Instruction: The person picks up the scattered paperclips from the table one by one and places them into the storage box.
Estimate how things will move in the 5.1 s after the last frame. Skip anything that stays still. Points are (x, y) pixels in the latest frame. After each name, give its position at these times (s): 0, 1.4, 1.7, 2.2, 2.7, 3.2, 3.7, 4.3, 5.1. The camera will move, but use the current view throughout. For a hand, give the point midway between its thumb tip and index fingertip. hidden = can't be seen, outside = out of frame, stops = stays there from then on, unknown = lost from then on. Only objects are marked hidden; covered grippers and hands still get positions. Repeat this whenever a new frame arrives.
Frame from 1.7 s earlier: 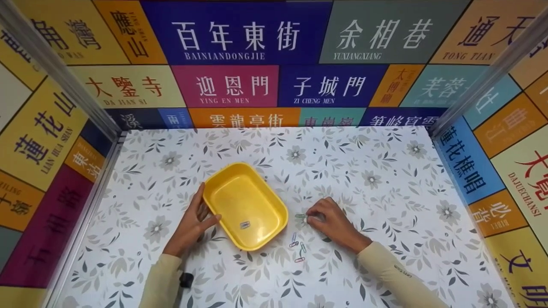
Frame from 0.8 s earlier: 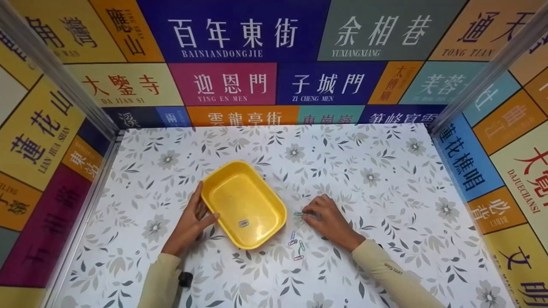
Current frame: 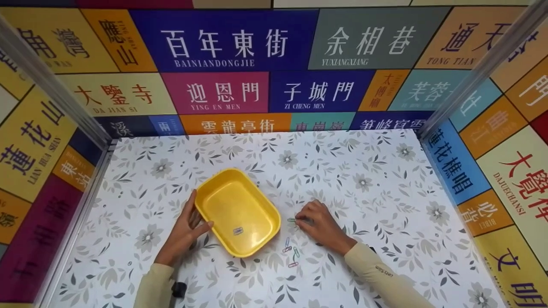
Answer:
green paperclip: (292, 220) (297, 223) (295, 222) (292, 220) (289, 220) (282, 220) (278, 218) (271, 219) (264, 217)
right hand: (300, 217) (302, 218) (302, 217) (301, 216) (299, 215) (293, 216) (288, 213) (281, 214) (273, 211)

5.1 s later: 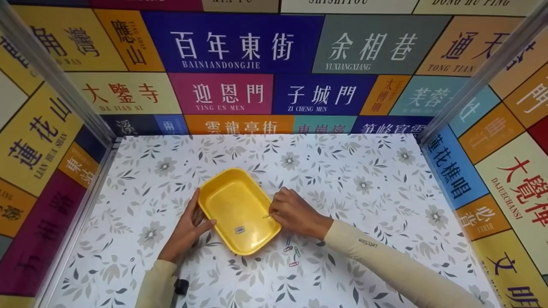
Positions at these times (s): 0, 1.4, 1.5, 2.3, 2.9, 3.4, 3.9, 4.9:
green paperclip: (266, 216) (251, 217) (250, 216) (243, 217) (239, 210) stops
right hand: (275, 210) (260, 209) (259, 209) (252, 212) (246, 205) (252, 202) (274, 204) (305, 217)

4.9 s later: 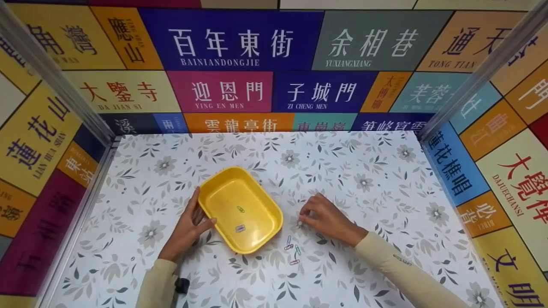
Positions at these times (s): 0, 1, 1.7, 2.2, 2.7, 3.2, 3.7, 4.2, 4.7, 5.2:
dark green paperclip: (320, 238) (320, 238) (320, 235) (318, 234) (315, 234) (310, 232) (305, 228) (302, 226) (298, 222) (292, 218)
right hand: (305, 215) (323, 228) (327, 233) (326, 232) (323, 232) (319, 230) (313, 227) (310, 225) (308, 220) (301, 217)

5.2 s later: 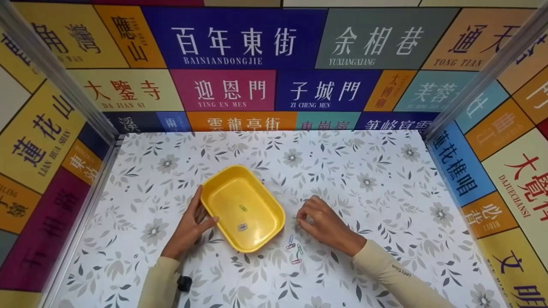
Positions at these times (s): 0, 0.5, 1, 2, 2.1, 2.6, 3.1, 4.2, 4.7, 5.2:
dark green paperclip: (294, 217) (289, 217) (287, 217) (274, 214) (272, 214) (266, 213) (262, 214) (252, 224) (253, 229) (253, 232)
right hand: (303, 216) (298, 216) (298, 215) (282, 211) (281, 211) (277, 210) (270, 209) (261, 220) (262, 224) (261, 225)

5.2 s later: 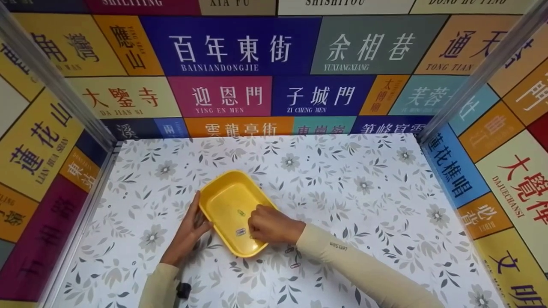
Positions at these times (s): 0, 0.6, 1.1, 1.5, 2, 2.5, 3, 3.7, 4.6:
right hand: (259, 230) (260, 228) (263, 236) (267, 251) (271, 259) (269, 253) (267, 251) (268, 255) (275, 260)

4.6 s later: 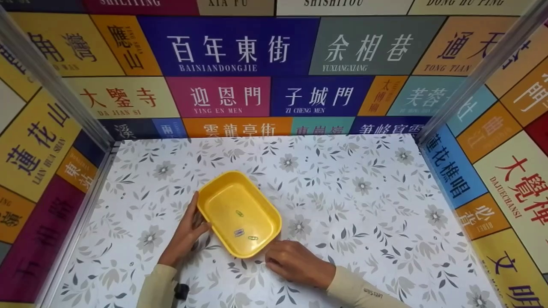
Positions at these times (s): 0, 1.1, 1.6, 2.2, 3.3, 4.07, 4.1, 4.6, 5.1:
pale paperclip: (266, 259) (274, 253) (272, 249) (271, 244) (269, 239) (266, 234) (266, 234) (263, 229) (260, 224)
right hand: (273, 260) (282, 251) (281, 247) (278, 241) (275, 236) (273, 231) (273, 230) (269, 226) (267, 221)

